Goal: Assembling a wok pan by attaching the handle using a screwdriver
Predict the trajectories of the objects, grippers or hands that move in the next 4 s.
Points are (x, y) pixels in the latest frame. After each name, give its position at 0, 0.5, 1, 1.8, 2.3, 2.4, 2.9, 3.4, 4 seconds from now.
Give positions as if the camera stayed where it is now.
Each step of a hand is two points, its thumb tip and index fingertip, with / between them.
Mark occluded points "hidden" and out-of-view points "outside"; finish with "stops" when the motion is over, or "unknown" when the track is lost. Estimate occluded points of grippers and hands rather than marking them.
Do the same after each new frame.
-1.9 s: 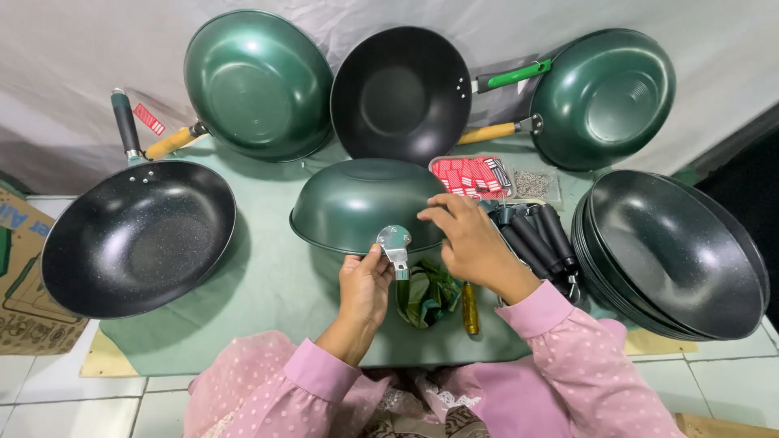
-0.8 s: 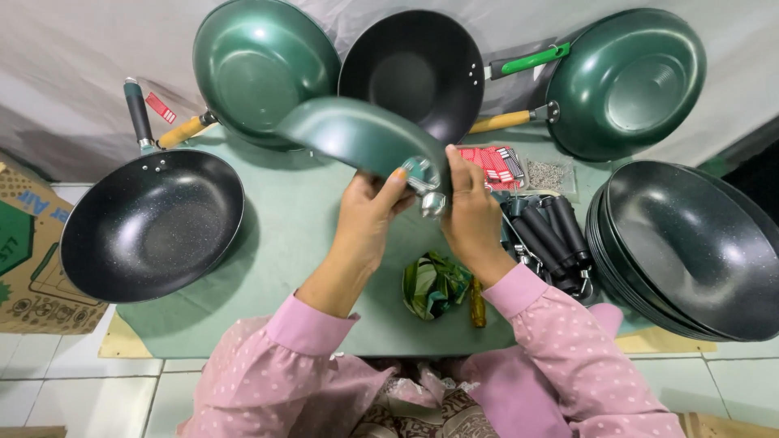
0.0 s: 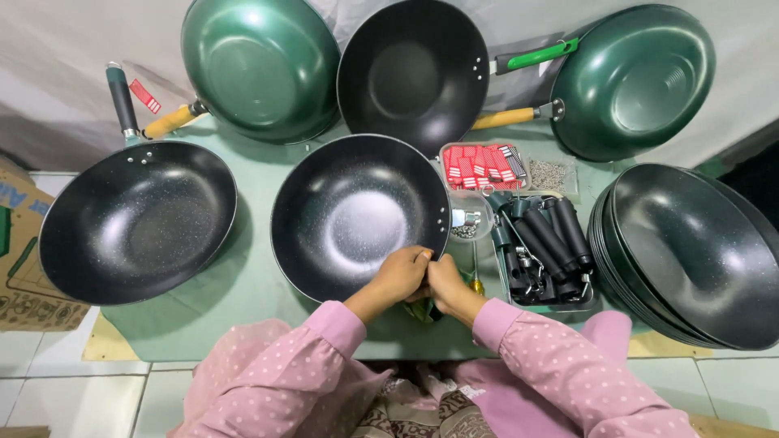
yellow-handled screwdriver: (476, 282) (476, 282) (478, 300) (463, 301) (439, 254) (435, 242) (404, 216) (394, 213) (396, 216)
left hand: (430, 251)/(436, 254) (428, 256)/(430, 259) (430, 259)/(432, 256) (437, 261)/(437, 250) (441, 279)/(444, 251) (421, 263)/(432, 239) (388, 235)/(391, 224) (375, 231)/(380, 217) (376, 233)/(380, 218)
right hand: (411, 257)/(415, 252) (399, 275)/(406, 285) (471, 280)/(471, 274) (455, 295)/(454, 277) (443, 250)/(438, 238) (449, 241)/(441, 227) (463, 218)/(461, 215) (447, 220)/(445, 219) (450, 221)/(446, 219)

